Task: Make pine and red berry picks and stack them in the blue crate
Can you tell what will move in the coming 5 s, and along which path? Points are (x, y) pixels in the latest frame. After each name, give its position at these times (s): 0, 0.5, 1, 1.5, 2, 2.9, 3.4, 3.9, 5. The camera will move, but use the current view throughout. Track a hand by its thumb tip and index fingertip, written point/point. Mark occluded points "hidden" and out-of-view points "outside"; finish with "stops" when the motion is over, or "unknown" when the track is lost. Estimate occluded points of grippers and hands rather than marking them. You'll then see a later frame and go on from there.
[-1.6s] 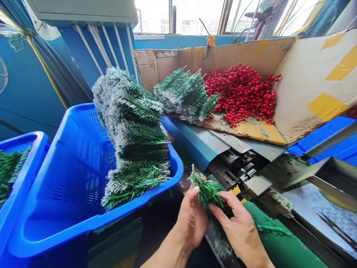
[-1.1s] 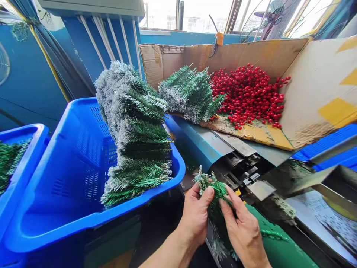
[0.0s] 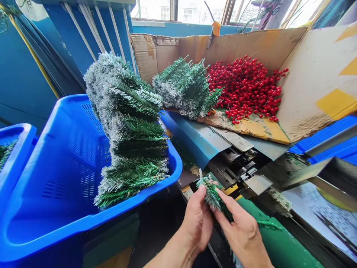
frosted pine sprig bunch: (216, 201) (227, 204) (220, 192) (220, 185) (214, 184) (220, 191) stops
left hand: (200, 182)/(212, 180) (194, 174)/(198, 174) (208, 176)/(214, 175) (210, 175)/(216, 169) (200, 163)/(205, 168) (212, 172)/(216, 177) (212, 172)/(215, 177) (214, 175)/(218, 182) (212, 171)/(218, 172)
right hand: (215, 207)/(211, 189) (228, 201)/(231, 189) (224, 200)/(218, 188) (220, 192)/(215, 180) (228, 150)/(222, 150) (252, 103)/(255, 100) (262, 98)/(261, 94) (260, 107)/(264, 105) (227, 183)/(216, 175)

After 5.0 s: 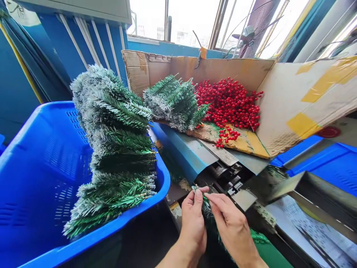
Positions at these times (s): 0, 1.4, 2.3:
frosted pine sprig bunch: (209, 214) (236, 186) (232, 183)
left hand: (200, 190)/(207, 190) (221, 213)/(222, 211) (240, 189)/(235, 175)
right hand: (214, 204)/(204, 194) (242, 189)/(234, 182) (239, 183)/(233, 174)

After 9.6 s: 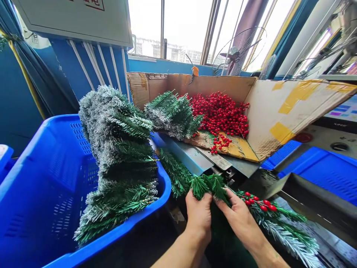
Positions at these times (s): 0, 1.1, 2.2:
small green pine sprig bunch: (209, 189) (212, 210) (213, 237)
left hand: (212, 191)/(207, 184) (219, 209)/(217, 203) (215, 206)/(212, 204)
right hand: (215, 196)/(210, 184) (224, 226)/(225, 237) (236, 187)/(232, 188)

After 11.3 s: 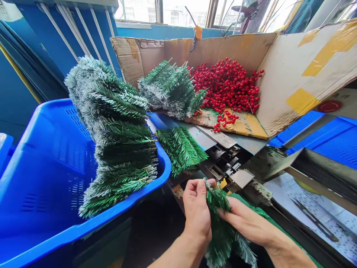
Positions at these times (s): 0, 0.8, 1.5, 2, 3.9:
frosted pine sprig bunch: (222, 222) (230, 225) (219, 215) (219, 214) (230, 193)
left hand: (203, 180)/(206, 186) (216, 188)/(224, 186) (211, 184)/(214, 182) (211, 183)/(216, 185) (222, 171)/(230, 179)
right hand: (212, 209)/(203, 206) (219, 213)/(210, 210) (218, 197)/(214, 189) (220, 196)/(219, 191) (246, 99)/(248, 100)

